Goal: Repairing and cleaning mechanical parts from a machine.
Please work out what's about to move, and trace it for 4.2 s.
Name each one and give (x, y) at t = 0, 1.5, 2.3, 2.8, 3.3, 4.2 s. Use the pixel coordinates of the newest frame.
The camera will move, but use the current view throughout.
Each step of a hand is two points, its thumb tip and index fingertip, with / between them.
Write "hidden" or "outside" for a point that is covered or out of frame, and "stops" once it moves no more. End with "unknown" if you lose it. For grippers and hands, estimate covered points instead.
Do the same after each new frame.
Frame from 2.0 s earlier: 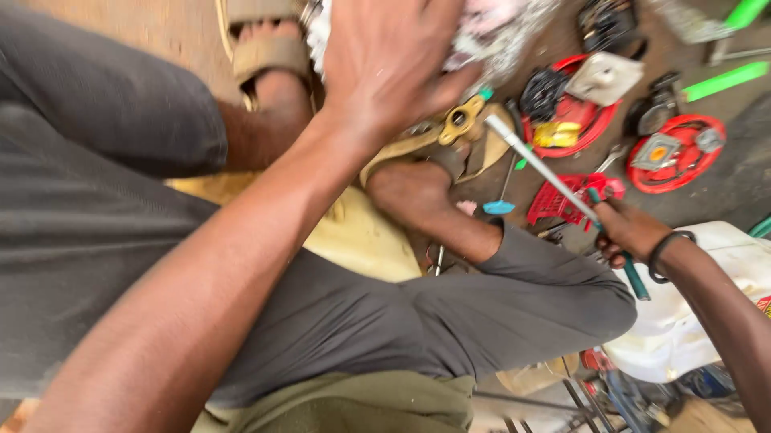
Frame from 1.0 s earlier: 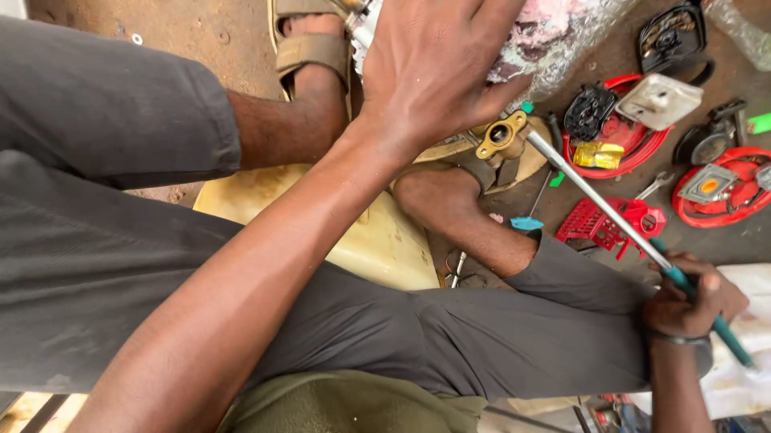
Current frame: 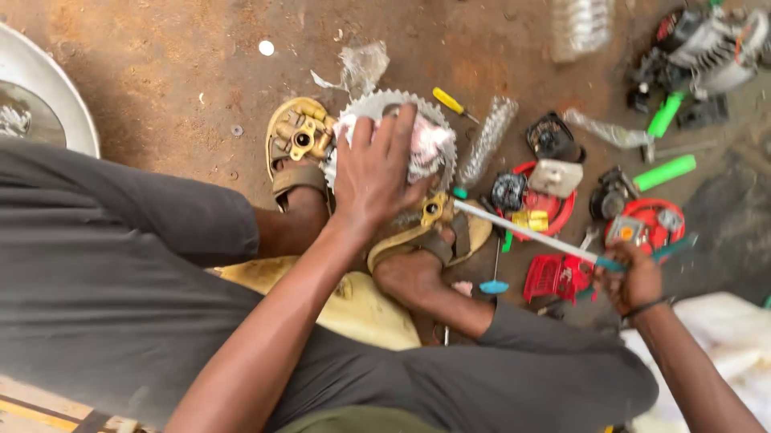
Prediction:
T-handle socket wrench with teal grip: (554, 243) (520, 296) (529, 280) (617, 283) (652, 380) hidden
pump assembly with sprocket and brass fittings: (383, 156) (375, 183) (383, 162) (388, 188) (388, 218) (426, 221)
pink cleaning rag: (422, 140) (413, 158) (421, 151) (420, 153) (439, 211) (428, 240)
left hand: (427, 184)/(411, 103) (423, 194)/(395, 119) (426, 190)/(403, 123) (425, 194)/(404, 129) (420, 236)/(459, 181) (340, 287)/(429, 311)
right hand: (619, 247)/(606, 263) (572, 319)/(566, 315) (599, 288)/(589, 304) (657, 277)/(636, 274) outside (435, 369)/(429, 366)

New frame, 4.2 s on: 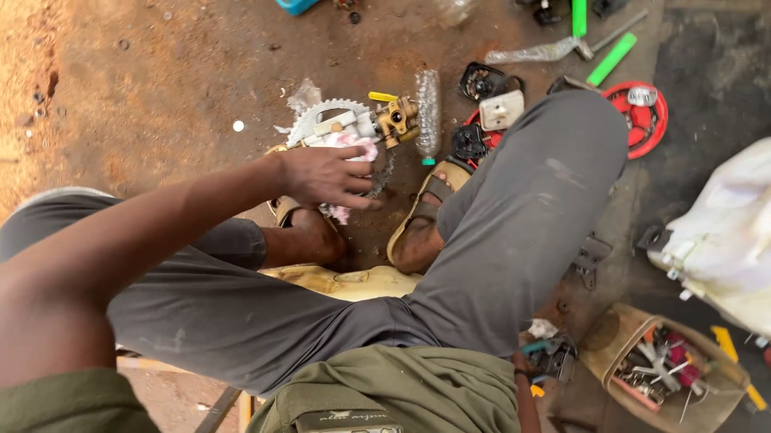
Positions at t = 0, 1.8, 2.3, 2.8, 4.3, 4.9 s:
pink cleaning rag: (357, 149) (518, 165) hidden hidden (470, 173) (470, 173)
black plastic housing plate: (469, 141) (469, 141) (469, 141) (469, 141) (483, 138) (534, 144)
right hand: (517, 331)/(513, 333) (503, 185)/(516, 165) (482, 189)/(485, 191) (468, 210)/(471, 210) (476, 156)/(508, 123) (537, 148)/(552, 141)

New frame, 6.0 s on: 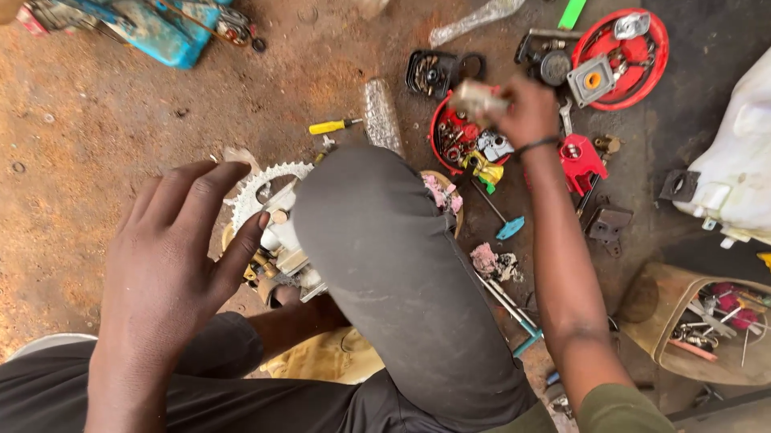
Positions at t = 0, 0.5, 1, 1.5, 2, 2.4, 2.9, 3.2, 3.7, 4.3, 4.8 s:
silver-white rectangular metal cover: (478, 102) (441, 67) stops
left hand: (259, 218)/(238, 170) (263, 215)/(244, 163) (275, 209)/(259, 155) (289, 216)/(278, 162) (283, 227)/(264, 184) (278, 229)/(259, 187) (279, 238)/(264, 192) (283, 232)/(266, 187) (287, 232)/(268, 185) (287, 246)/(266, 191) (278, 247)/(254, 192)
right hand: (479, 114)/(496, 98) (468, 72)/(473, 78) (465, 118)/(467, 104) (446, 194)/(439, 181) (450, 185)/(451, 179) (457, 193)/(457, 189) (459, 205)/(440, 177) (461, 195)/(446, 189) (461, 195)/(456, 180) (445, 197)/(445, 186) (456, 186)/(455, 185)

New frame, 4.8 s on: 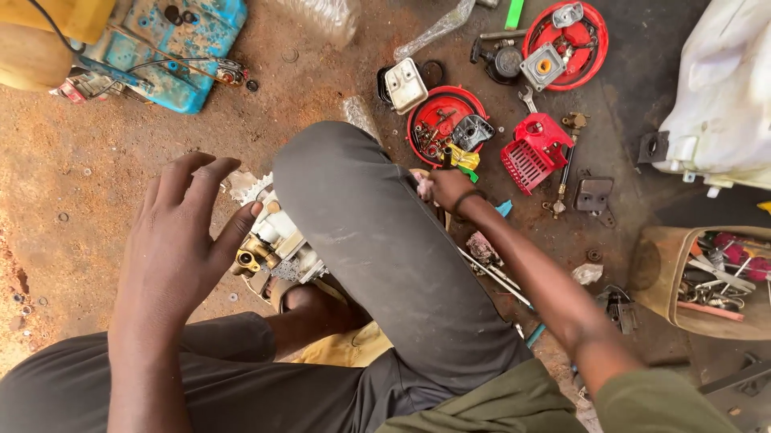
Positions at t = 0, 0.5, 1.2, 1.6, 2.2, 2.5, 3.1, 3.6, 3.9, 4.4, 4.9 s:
small round metal valve: hidden (456, 170) (275, 244) (276, 234) (282, 241) (278, 239) (283, 245) (300, 243) (266, 229) (252, 219) (271, 223)
black rubber seal: hidden hidden (283, 243) (282, 233) (287, 237) (284, 233) (293, 242) (322, 235) (340, 159) hidden hidden
left hand: (256, 209)/(233, 163) (323, 254)/(283, 192) (278, 259)/(244, 222) (288, 241)/(254, 224) (288, 260)/(245, 218) (293, 251)/(235, 201) (292, 252)/(259, 201) (293, 256)/(278, 208) (275, 240)/(256, 191) (259, 225)/(229, 182) (279, 223)/(249, 182)
right hand: (431, 188)/(431, 189) (450, 185)/(450, 150) (298, 243)/(286, 227) (270, 242)/(280, 213) (315, 241)/(299, 217) (316, 232)/(304, 221) (304, 258)/(275, 230) (328, 248)/(310, 217) (336, 187)/(333, 150) (401, 103)/(382, 73) (280, 201)/(247, 178)

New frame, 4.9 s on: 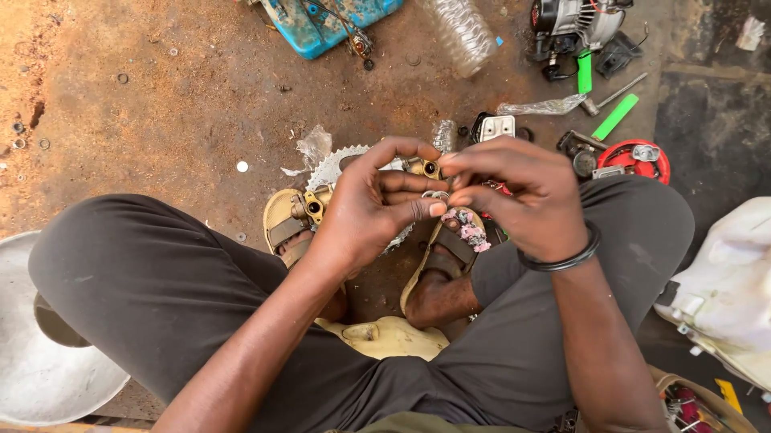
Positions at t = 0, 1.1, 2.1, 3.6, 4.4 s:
small round metal valve: (435, 198) (437, 210) (457, 233) hidden (459, 227)
small brass valve seat ring: hidden (448, 210) (514, 134) (516, 189) (490, 210)
left hand: (439, 202)/(432, 154) (437, 220)/(441, 169) (443, 240)/(452, 194) (454, 261)/(440, 220) (451, 244)/(428, 195)
right hand: (461, 187)/(454, 153) (456, 222)/(450, 198) (529, 141)/(524, 119) (531, 204)/(530, 169) (507, 235)/(506, 199)

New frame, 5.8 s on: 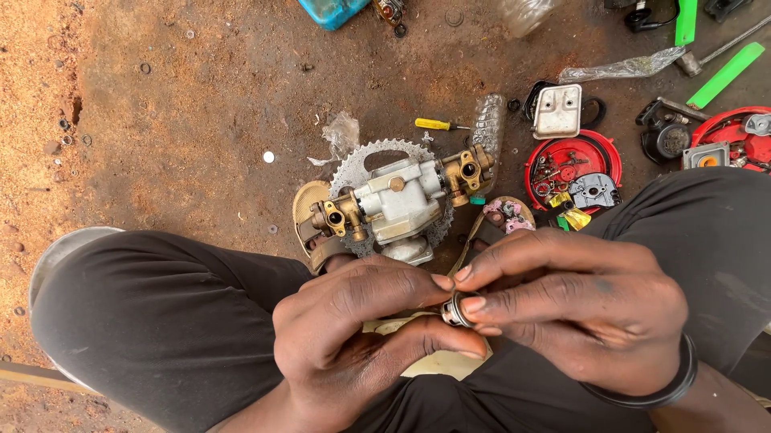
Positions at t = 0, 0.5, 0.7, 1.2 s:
small round metal valve: (454, 312) (443, 290) (446, 289) (439, 280)
small brass valve seat ring: (464, 309) (452, 290) (455, 289) (447, 280)
left hand: (462, 337)/(430, 286) (451, 311)/(419, 270) (452, 309)/(423, 269) (444, 303)/(415, 265)
right hand: (492, 321)/(480, 303) (490, 305)/(472, 285) (489, 306)/(471, 285) (481, 298)/(461, 274)

